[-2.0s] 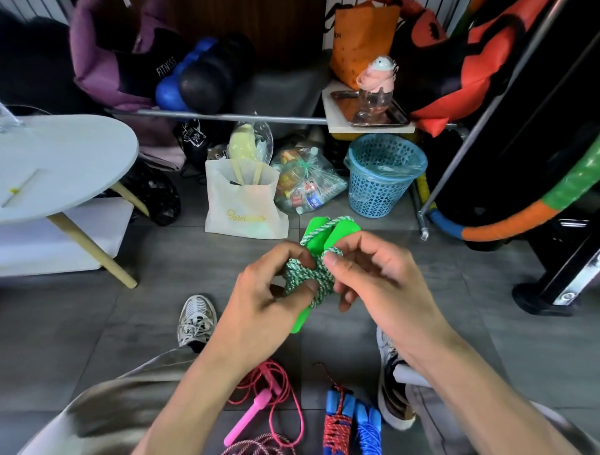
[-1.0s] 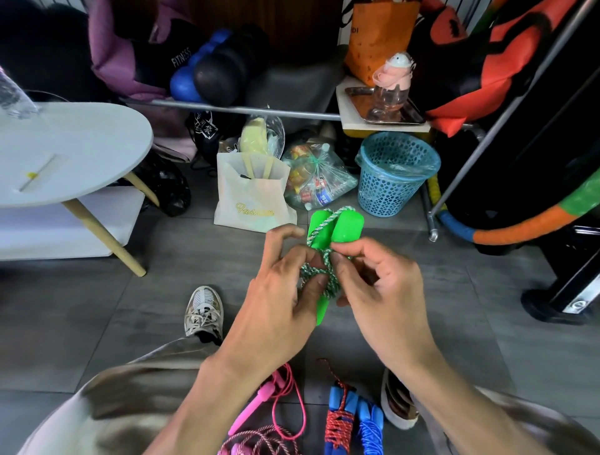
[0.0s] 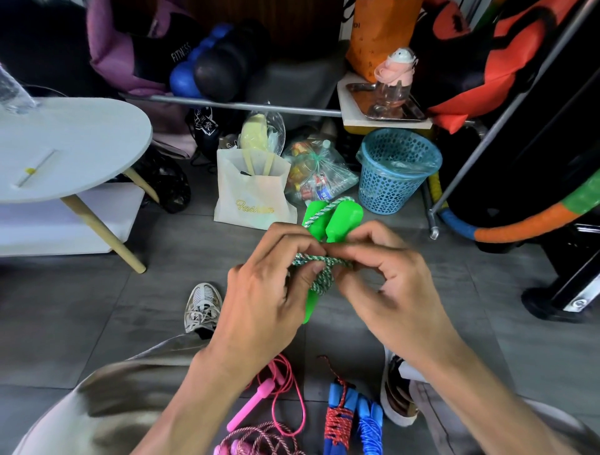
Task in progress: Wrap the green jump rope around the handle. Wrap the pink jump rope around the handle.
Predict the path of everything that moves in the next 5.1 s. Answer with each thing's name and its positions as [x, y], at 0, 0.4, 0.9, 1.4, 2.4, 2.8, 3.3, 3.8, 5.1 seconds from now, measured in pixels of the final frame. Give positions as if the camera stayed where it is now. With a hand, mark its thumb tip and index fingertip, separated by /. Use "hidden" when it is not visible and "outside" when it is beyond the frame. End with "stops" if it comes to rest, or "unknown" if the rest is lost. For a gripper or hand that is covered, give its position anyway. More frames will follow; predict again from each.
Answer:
green jump rope: [319, 260] [323, 259] [324, 255] [328, 260] [325, 238] [327, 242] [355, 233] [360, 250] [325, 377]
left hand: [320, 259]/[320, 253] [327, 259]/[324, 242] [327, 260]/[327, 252] [330, 261]/[329, 257] [335, 270]/[326, 201] [346, 282]/[329, 223] [352, 273]/[355, 282] [358, 287]/[355, 296] [269, 345]/[272, 315]
right hand: [330, 267]/[317, 250] [337, 256]/[330, 248] [344, 254]/[339, 235] [340, 260]/[340, 244] [328, 257]/[336, 258] [319, 250]/[375, 185] [337, 234]/[355, 216] [373, 206]/[365, 208] [316, 355]/[327, 353]

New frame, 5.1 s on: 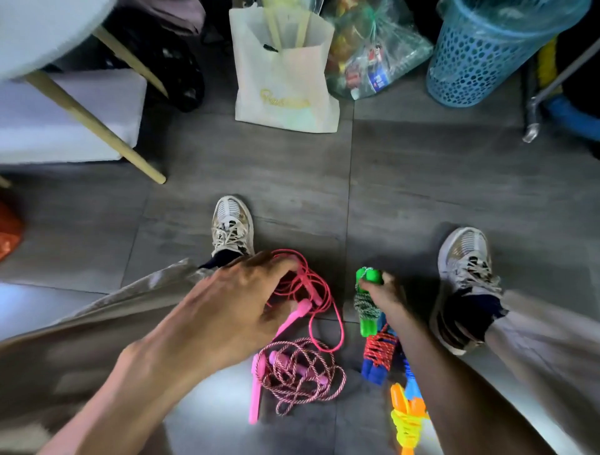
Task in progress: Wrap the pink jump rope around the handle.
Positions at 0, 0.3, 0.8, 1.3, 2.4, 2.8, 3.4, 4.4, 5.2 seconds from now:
green jump rope: [367, 303] [375, 281] [386, 276] stops
bright pink jump rope: [307, 302] [307, 302] [307, 302] [300, 303] [369, 162] [243, 140] [368, 226] [353, 213] [258, 149]
left hand: [311, 293]/[314, 249] [310, 297]/[314, 250] [278, 319]/[283, 288] [267, 322]/[273, 280] [416, 146]/[380, 179] [315, 49]/[344, 58] [493, 243]/[466, 284] [474, 213]/[475, 248] outside/[378, 26]
right hand: [359, 281]/[371, 279] [382, 292]/[405, 279] [290, 394]/[283, 368] [298, 326]/[291, 300] [375, 216]/[363, 170] [348, 230]/[339, 263] outside outside [363, 215]/[368, 220]

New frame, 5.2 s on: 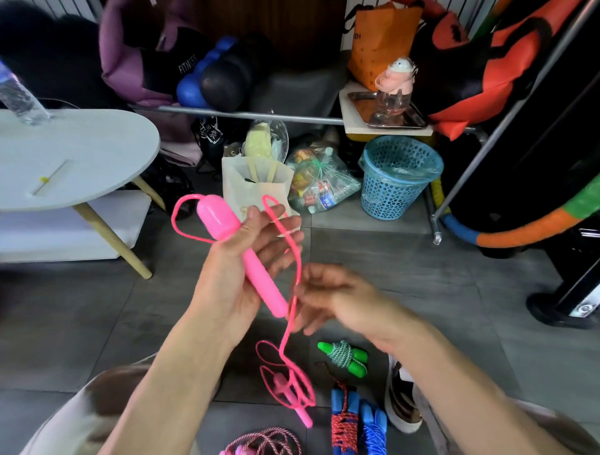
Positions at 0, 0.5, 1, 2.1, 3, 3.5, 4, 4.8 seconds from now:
bright pink jump rope: [246, 258] [305, 298] [304, 279] [299, 287] [291, 280] [290, 283] stops
left hand: [267, 216]/[293, 217] [343, 300]/[346, 314] [345, 267]/[350, 283] [343, 284]/[344, 300] [333, 266]/[338, 285] [333, 274]/[339, 288] [339, 279]/[343, 293] [337, 278]/[344, 289]
right hand: [294, 288]/[295, 290] [461, 178]/[451, 185] [332, 247]/[318, 267] [481, 185]/[466, 187] [377, 218]/[359, 226] [392, 230]/[372, 209] [342, 271]/[335, 271] [323, 253]/[310, 255]

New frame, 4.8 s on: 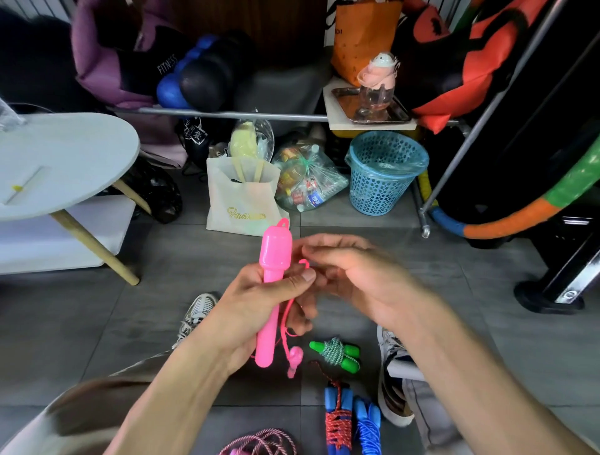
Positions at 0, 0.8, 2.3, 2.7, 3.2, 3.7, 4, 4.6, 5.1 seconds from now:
bright pink jump rope: [272, 286] [266, 288] [303, 314] [295, 298] [296, 290] [313, 274] [313, 278] [313, 266] [309, 257]
left hand: [314, 278]/[322, 290] [307, 271]/[319, 290] [347, 307]/[351, 293] [316, 323]/[314, 277] [317, 300]/[310, 233] [332, 294]/[324, 292] [333, 292]/[329, 300] [320, 274]/[316, 286] [314, 266]/[309, 288]
right hand: [301, 253]/[289, 256] [312, 234]/[306, 275] [383, 196]/[375, 197] [314, 232]/[306, 255] [287, 257]/[300, 235] [317, 238]/[328, 202] [321, 251]/[324, 209] [331, 226]/[329, 214] [339, 249]/[321, 203]

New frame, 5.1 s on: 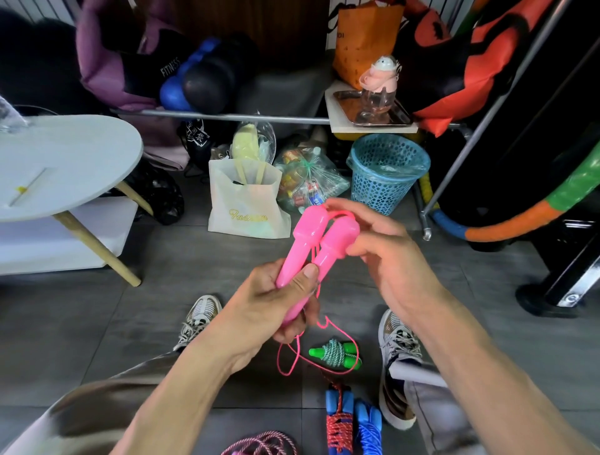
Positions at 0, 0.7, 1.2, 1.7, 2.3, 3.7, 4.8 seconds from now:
bright pink jump rope: [311, 260] [317, 262] [317, 268] [318, 264] [291, 247] [343, 364] [304, 263]
left hand: [317, 269]/[312, 290] [320, 270]/[309, 266] [322, 276]/[307, 292] [323, 276]/[308, 296] [292, 252]/[291, 274] [338, 383]/[312, 378] [317, 289]/[307, 303]
right hand: [342, 252]/[323, 206] [318, 233]/[321, 231] [322, 240]/[320, 230] [323, 240]/[323, 223] [307, 290]/[306, 284] [347, 351]/[341, 337] [318, 275]/[316, 289]

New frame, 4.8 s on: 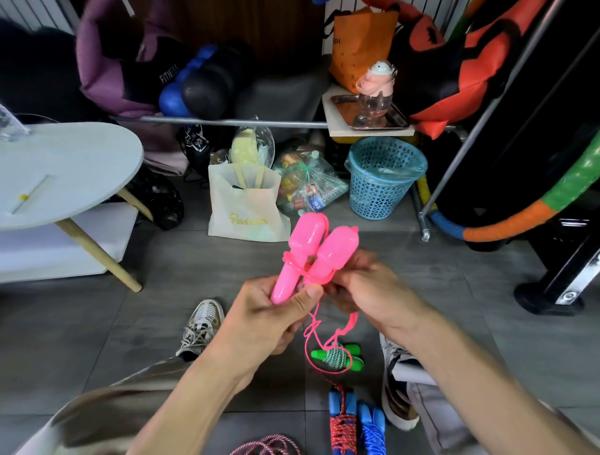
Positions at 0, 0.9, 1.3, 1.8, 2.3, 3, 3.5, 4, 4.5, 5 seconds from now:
bright pink jump rope: [307, 265] [302, 259] [292, 260] [298, 263] [297, 264] [324, 306] [359, 379] [316, 271] [268, 242] [307, 295]
left hand: [321, 291]/[311, 305] [305, 265]/[309, 297] [305, 264]/[297, 297] [312, 272]/[292, 301] [315, 272]/[292, 299] [320, 329]/[301, 333] [351, 419]/[321, 401] [335, 323]/[320, 327] [282, 271]/[266, 288] [291, 312]/[288, 313]
right hand: [321, 277]/[320, 291] [327, 253]/[325, 275] [320, 268]/[311, 287] [308, 287]/[311, 297] [317, 282]/[324, 296] [352, 295]/[332, 287] [345, 346]/[348, 344] [318, 275]/[326, 282] [306, 295]/[305, 301] [321, 302]/[319, 306]

